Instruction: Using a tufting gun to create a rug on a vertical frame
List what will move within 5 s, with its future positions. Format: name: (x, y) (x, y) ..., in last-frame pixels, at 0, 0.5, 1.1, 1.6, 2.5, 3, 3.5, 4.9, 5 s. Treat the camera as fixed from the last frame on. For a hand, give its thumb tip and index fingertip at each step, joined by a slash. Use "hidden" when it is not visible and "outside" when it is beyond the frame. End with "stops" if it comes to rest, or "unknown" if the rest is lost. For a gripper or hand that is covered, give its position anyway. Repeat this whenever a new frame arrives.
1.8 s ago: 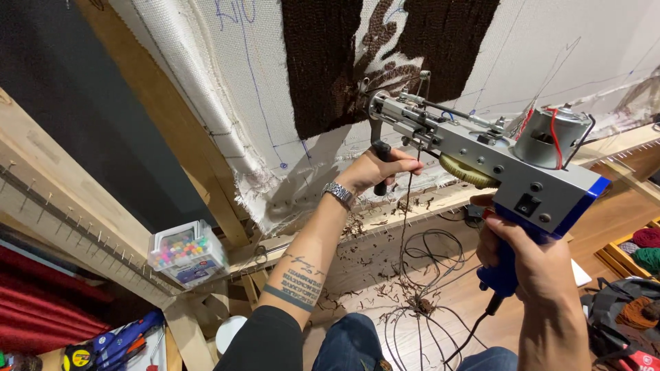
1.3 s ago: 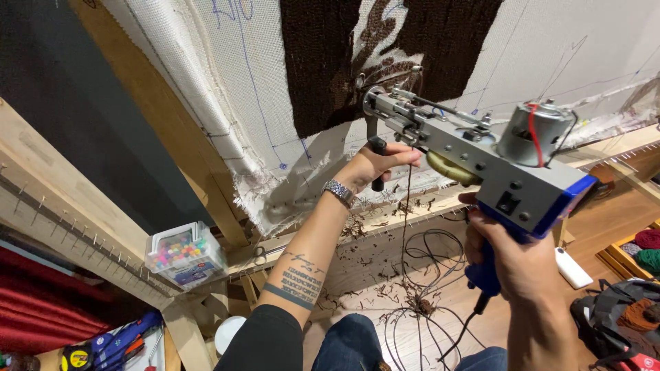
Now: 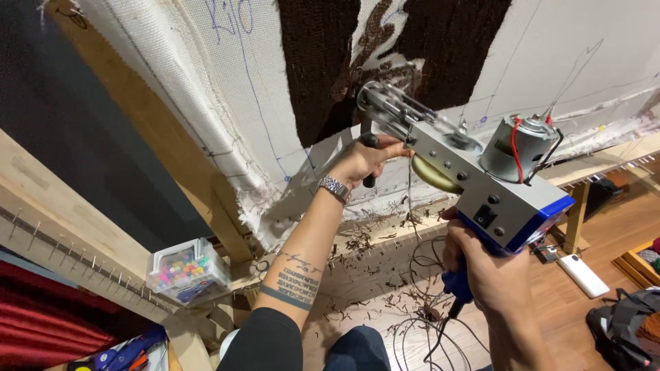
silver and blue tufting gun: (466, 175) (541, 218) (584, 238) (581, 244) (591, 247) (592, 245) (595, 247) (582, 249) (581, 248)
strand of brown yarn: (409, 185) (435, 219) (517, 256) stops
left hand: (402, 148)/(407, 149) (440, 186)/(450, 184) (403, 147)/(383, 121) (377, 124)/(376, 121) (371, 116)/(365, 109) (374, 104)/(371, 103) (376, 106)/(374, 101) (383, 125)/(373, 113) (379, 119)/(376, 110)
right hand: (452, 223)/(449, 221) (533, 278)/(541, 290) (575, 311)/(548, 280) (569, 315)/(556, 304) (576, 313)/(557, 285) (579, 312)/(561, 288) (578, 313)/(575, 302) (571, 317)/(557, 292) (570, 318)/(564, 302)

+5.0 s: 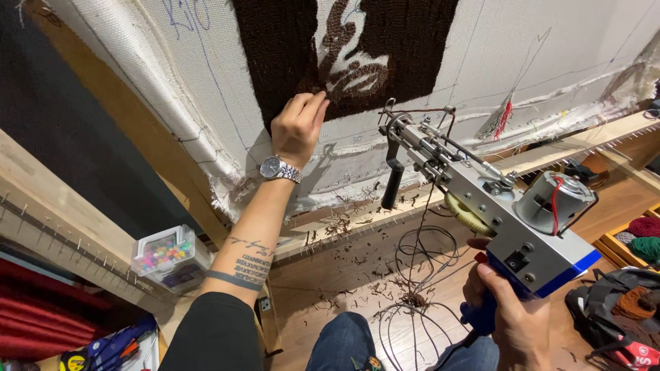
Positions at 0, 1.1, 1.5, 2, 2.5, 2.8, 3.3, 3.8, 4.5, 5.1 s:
silver and blue tufting gun: (492, 204) (483, 199) (476, 189) (475, 188) (471, 188) (470, 185) (461, 178) (439, 159) (446, 155) (507, 216)
strand of brown yarn: (426, 208) (426, 208) (392, 211) (369, 222) (364, 219) (363, 218) (363, 212) (359, 189) (366, 190) (403, 231)
left hand: (326, 102)/(322, 94) (369, 167)/(367, 148) (390, 191)/(402, 179) (396, 186)/(400, 197) (390, 185)/(396, 192) (392, 193)/(396, 195) (388, 186)/(392, 189) (382, 154)/(387, 159) (384, 159)/(391, 163) (406, 202)/(406, 200)
right hand: (482, 264)/(481, 253) (485, 268)/(472, 253) (484, 260)/(467, 242) (482, 257)/(463, 231) (477, 255)/(460, 237) (474, 251)/(455, 233) (462, 243)/(450, 222) (430, 217)/(418, 200) (455, 225)/(442, 195) (409, 306)/(419, 304)

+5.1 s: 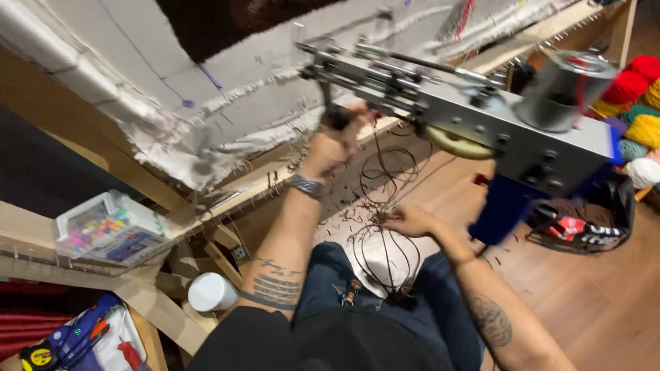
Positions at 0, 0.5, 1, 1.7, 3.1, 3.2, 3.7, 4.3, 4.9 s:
silver and blue tufting gun: (485, 115) (376, 94) (403, 121) (437, 119) (426, 47) (424, 47) (409, 44) (364, 50) (359, 45)
small clump of brown yarn: (384, 217) (424, 230) (461, 242) stops
strand of brown yarn: (377, 149) hidden hidden (350, 179) (342, 107) (341, 107) (339, 103) (321, 93) (315, 76)
left hand: (373, 118)/(372, 116) (301, 103)/(301, 115) (330, 120)/(321, 129) (347, 127)/(342, 132) (333, 59)/(338, 59) (332, 57)/(337, 57) (327, 58)/(332, 56) (304, 42)/(313, 51) (300, 35)/(305, 41)
right hand: (380, 227)/(389, 223) (538, 219)/(540, 216) (581, 52)/(573, 49) (459, 172)/(453, 162) (425, 123)/(426, 112) (423, 123)/(425, 112) (408, 119)/(413, 108) (351, 113)/(350, 124) (347, 101)/(349, 104)

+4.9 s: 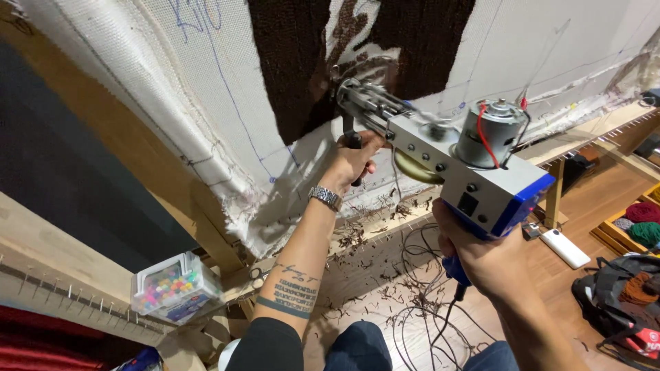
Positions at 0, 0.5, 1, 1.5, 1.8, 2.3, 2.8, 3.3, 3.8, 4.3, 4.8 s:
silver and blue tufting gun: (441, 157) (468, 161) (560, 183) (585, 186) (625, 177) (541, 182) (513, 172) (506, 170) (456, 167) (440, 161) (446, 157)
strand of brown yarn: (395, 175) (403, 184) (440, 211) (440, 215) (461, 210) (410, 233) (416, 212) (417, 209) (399, 193) (393, 182) (408, 191)
left hand: (381, 138)/(382, 141) (393, 150)/(393, 143) (446, 175)/(454, 176) (455, 176)/(456, 183) (473, 167)/(478, 172) (429, 198)/(425, 201) (415, 189)/(414, 187) (416, 183)/(413, 180) (399, 159)/(393, 151) (380, 148)/(374, 143) (385, 135)/(382, 136)
right hand: (441, 212)/(441, 213) (463, 220)/(467, 202) (565, 262)/(549, 234) (580, 267)/(581, 271) (617, 271)/(589, 241) (547, 260)/(529, 234) (515, 243)/(509, 228) (510, 244)/(500, 220) (454, 242)/(464, 230) (427, 222)/(436, 241) (437, 219)/(444, 212)

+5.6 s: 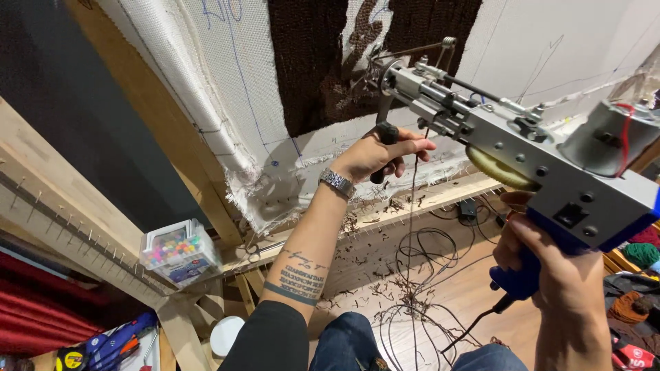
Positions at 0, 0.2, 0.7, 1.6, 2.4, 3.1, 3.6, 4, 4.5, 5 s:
silver and blue tufting gun: (524, 155) (530, 154) (484, 151) (436, 154) (468, 160) (465, 159) (445, 148) (427, 148) (423, 142) (425, 136)
strand of brown yarn: (415, 182) (419, 184) (397, 190) (380, 176) (394, 182) (392, 182) (386, 172) (386, 170) (376, 167) (381, 160)
left hand: (422, 145)/(433, 147) (425, 146)/(437, 145) (405, 159)/(410, 164) (387, 134)/(387, 132) (399, 155)/(392, 154) (400, 154)/(395, 155) (389, 138)/(384, 141) (387, 137)/(382, 136) (380, 131)/(376, 129) (380, 122)/(379, 121)
right hand: (516, 219)/(512, 206) (524, 222)/(525, 218) (480, 208)/(477, 197) (430, 201)/(437, 194) (463, 212)/(461, 197) (459, 213)/(465, 201) (436, 192)/(437, 184) (409, 197)/(418, 188) (405, 190)/(412, 188) (408, 180)/(416, 185)

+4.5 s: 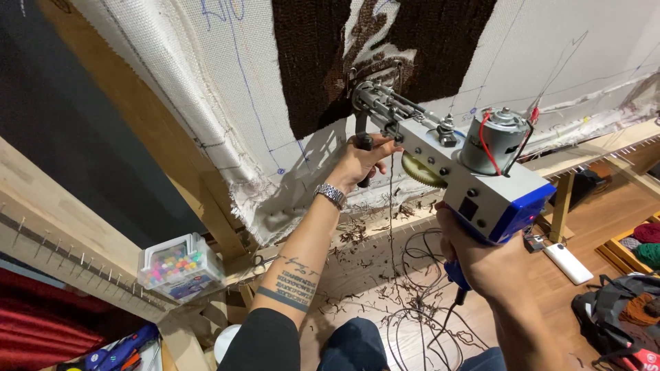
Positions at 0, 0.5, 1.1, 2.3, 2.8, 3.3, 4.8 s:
silver and blue tufting gun: (450, 160) (452, 153) (482, 165) (521, 178) (508, 168) (496, 169) (470, 158)
strand of brown yarn: (392, 181) (397, 174) (416, 183) (405, 214) (402, 210) (404, 206) (407, 180)
left hand: (397, 144)/(391, 140) (398, 134)/(395, 131) (407, 156)/(412, 149) (421, 192)/(418, 194) (416, 187)/(409, 187) (414, 177)/(414, 179) (408, 147)/(410, 134)
right hand: (434, 219)/(444, 217) (438, 208)/(448, 214) (477, 220)/(474, 205) (528, 249)/(517, 221) (512, 235)/(502, 215) (496, 233)/(494, 215) (461, 211)/(457, 196)

